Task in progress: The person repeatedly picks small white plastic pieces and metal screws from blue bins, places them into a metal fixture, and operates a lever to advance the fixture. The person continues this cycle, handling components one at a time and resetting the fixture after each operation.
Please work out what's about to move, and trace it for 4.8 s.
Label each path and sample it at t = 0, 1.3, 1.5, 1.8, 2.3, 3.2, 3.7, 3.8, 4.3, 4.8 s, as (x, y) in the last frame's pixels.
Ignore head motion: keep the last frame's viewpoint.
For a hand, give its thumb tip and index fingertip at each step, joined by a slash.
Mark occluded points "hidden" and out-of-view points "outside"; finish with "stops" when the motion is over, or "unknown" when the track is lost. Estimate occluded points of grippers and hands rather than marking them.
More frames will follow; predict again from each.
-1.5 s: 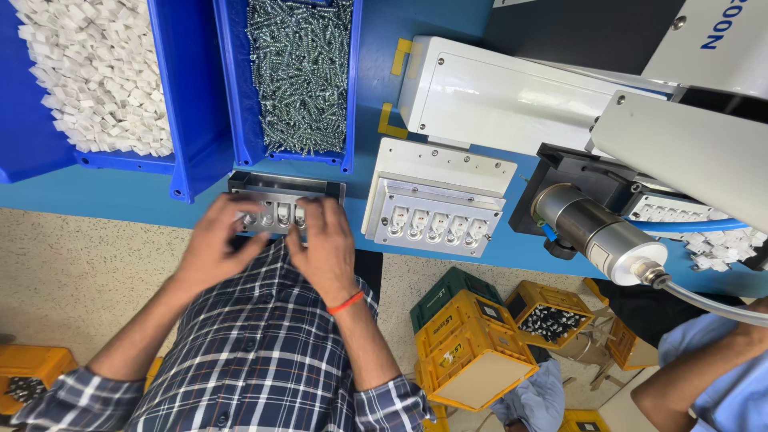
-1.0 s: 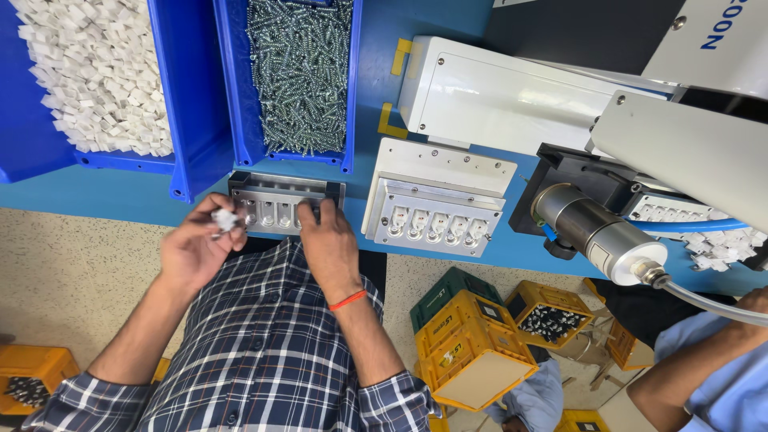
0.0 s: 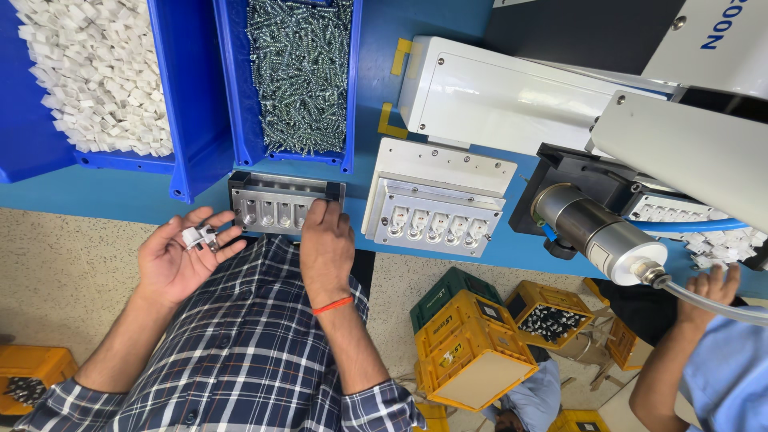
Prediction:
five-slot metal fixture plate: (283, 214) (282, 212) (282, 212) (282, 212) (281, 213) (550, 253) hidden hidden hidden hidden
five-slot metal fixture plate: (438, 224) (438, 224) (438, 224) (438, 224) (438, 224) (435, 224) (445, 263) (392, 273) (284, 220) (283, 216)
five-slot metal fixture plate: (672, 210) (672, 210) (672, 210) (672, 210) (672, 210) (672, 210) (674, 211) (672, 212) (540, 271) (432, 231)
left hand: (175, 218)/(209, 211) (241, 235)/(233, 211) (257, 247)/(258, 223) (300, 217)/(285, 187) (303, 205)/(274, 176) (417, 261)/(428, 216) (412, 271)/(438, 243) (368, 277)/(390, 248) (286, 247)/(292, 199) (283, 237)/(292, 191)
right hand: (319, 221)/(320, 212) (747, 241)/(764, 239) unknown

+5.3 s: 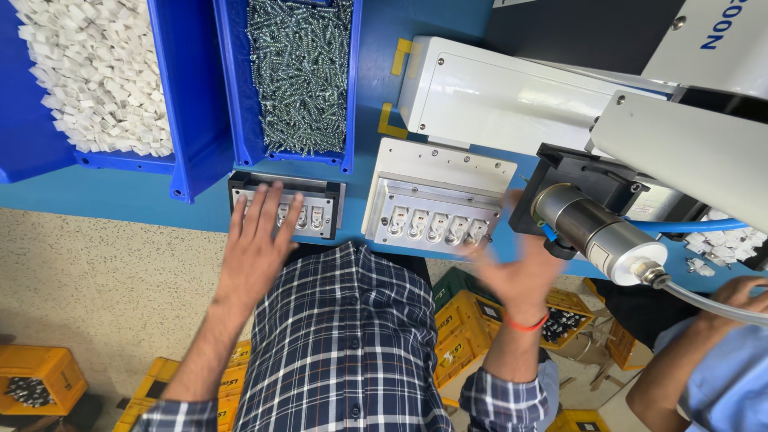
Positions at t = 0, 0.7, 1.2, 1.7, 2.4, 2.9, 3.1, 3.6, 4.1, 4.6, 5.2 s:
bunch of metal screws: hidden hidden (316, 114) (301, 122) (285, 105) (281, 119) (296, 227) (274, 295) (264, 328) (243, 258) (253, 262)
left hand: (288, 235)/(297, 197) (310, 197)/(303, 169) (320, 118)/(318, 107) (289, 111)/(284, 89) (271, 99)/(286, 112) (281, 129)/(295, 139) (291, 231)/(306, 236) (271, 300)/(276, 293) (263, 333)/(268, 346) (243, 265)/(259, 264) (252, 269)/(261, 264)
right hand: (461, 245)/(508, 205) (681, 113)/(746, 84) (506, 272)/(521, 263) (444, 283)/(450, 277) (394, 292)/(396, 287) (365, 292)/(371, 284) (329, 292)/(342, 270) (284, 300)/(287, 287) (273, 315)/(271, 306) (316, 241)/(318, 231) (304, 232)/(309, 225)

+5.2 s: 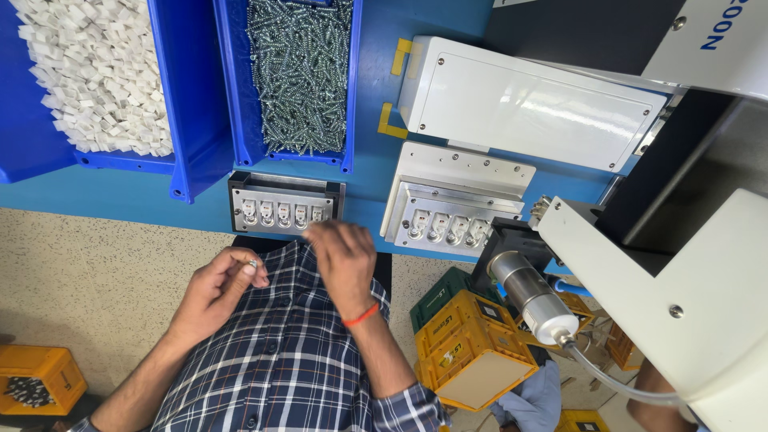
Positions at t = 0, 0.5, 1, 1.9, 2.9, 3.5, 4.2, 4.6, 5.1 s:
bunch of metal screws: (253, 264) (258, 257) (245, 248) (233, 238) hidden hidden hidden hidden hidden
single metal screw: hidden hidden hidden hidden hidden hidden hidden (272, 156) (251, 215)
left hand: (252, 271)/(262, 266) (248, 252)/(262, 252) (244, 252)/(255, 245) (232, 239)/(244, 232) (208, 227)/(225, 224) (187, 234)/(200, 229) (190, 240)/(203, 236) (204, 244)/(216, 237) (182, 233)/(187, 226)
right hand: (304, 234)/(310, 227) (277, 272)/(281, 263) (300, 224)/(300, 216) (287, 233)/(284, 220) (272, 229)/(267, 218) (272, 224)/(270, 212) (288, 144)/(287, 136) (276, 160)/(278, 151) (250, 235)/(247, 226)

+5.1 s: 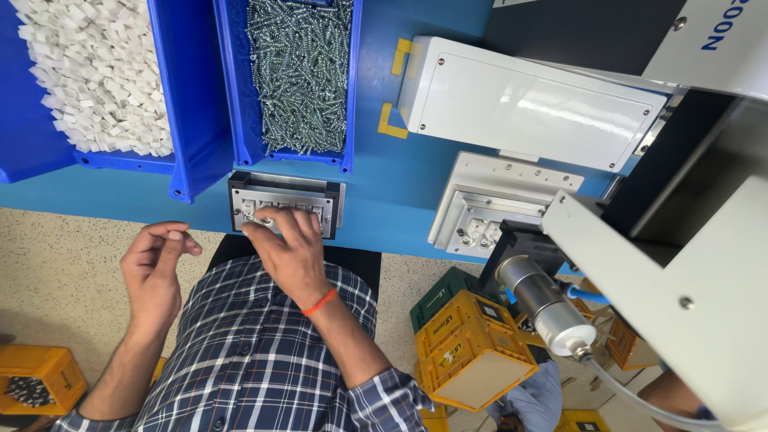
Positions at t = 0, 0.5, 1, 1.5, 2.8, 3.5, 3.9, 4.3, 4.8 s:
handful of small white plastic pieces: hidden hidden hidden (89, 76) (230, 264) (232, 252) (241, 245) (246, 245) (227, 238)
left hand: (180, 235)/(186, 228) (162, 237)/(168, 230) (181, 150)/(150, 112) (67, 42)/(89, 60) (234, 257)/(249, 255) (230, 251)/(244, 250) (247, 248)/(256, 236) (262, 248)/(271, 236) (235, 234)/(249, 232)
right hand: (249, 237)/(245, 228) (245, 221)/(245, 218) (237, 243)/(234, 222) (286, 276)/(290, 264) (330, 230)/(328, 220) (314, 222)/(315, 214) (310, 219)/(311, 210) (271, 258)/(269, 241) (299, 222)/(299, 215)

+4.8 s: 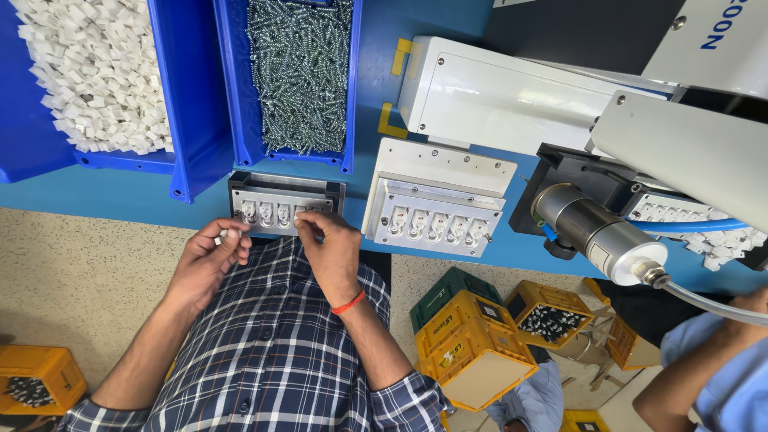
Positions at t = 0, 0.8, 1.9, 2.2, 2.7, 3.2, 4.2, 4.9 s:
handful of small white plastic pieces: (227, 236) (232, 242) (218, 237) (219, 236) (218, 235) (217, 235) (218, 239) (209, 246)
left hand: (235, 232)/(249, 231) (223, 227)/(248, 233) (212, 230)/(230, 222) (212, 234)/(226, 231) (209, 233)/(221, 228) (206, 234)/(221, 228) (218, 242)/(232, 228) (203, 250)/(223, 225)
right hand: (299, 220)/(299, 213) (300, 214)/(297, 207) (282, 216)/(279, 211) (281, 216)/(281, 213) (279, 214)/(281, 215) (283, 215)/(283, 214) (267, 218)/(264, 211) (258, 209)/(259, 205)

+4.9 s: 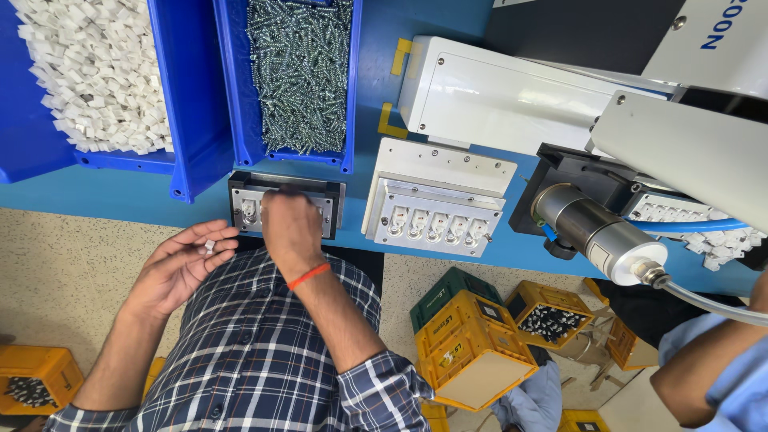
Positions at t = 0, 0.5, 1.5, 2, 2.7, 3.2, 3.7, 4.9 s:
five-slot metal fixture plate: (283, 214) (283, 214) (283, 214) (283, 214) (282, 216) (281, 214) (283, 213) (475, 258)
bunch of white plastic and screw assemblies: hidden (283, 215) (283, 215) (283, 215) (282, 214) (226, 227) hidden hidden
left hand: (204, 249)/(223, 225) (200, 265)/(222, 224) (170, 222)/(171, 215) (243, 225)/(237, 201) (274, 230)/(271, 205) (203, 219)/(224, 219) (115, 221)/(135, 201) (391, 288)/(389, 238)
right hand: (259, 209)/(259, 204) (214, 272)/(213, 262) (246, 211)/(243, 208) (247, 209)/(247, 207) (297, 223)/(302, 208) (313, 219)/(309, 206) (105, 237)/(89, 226) (462, 271)/(478, 254)

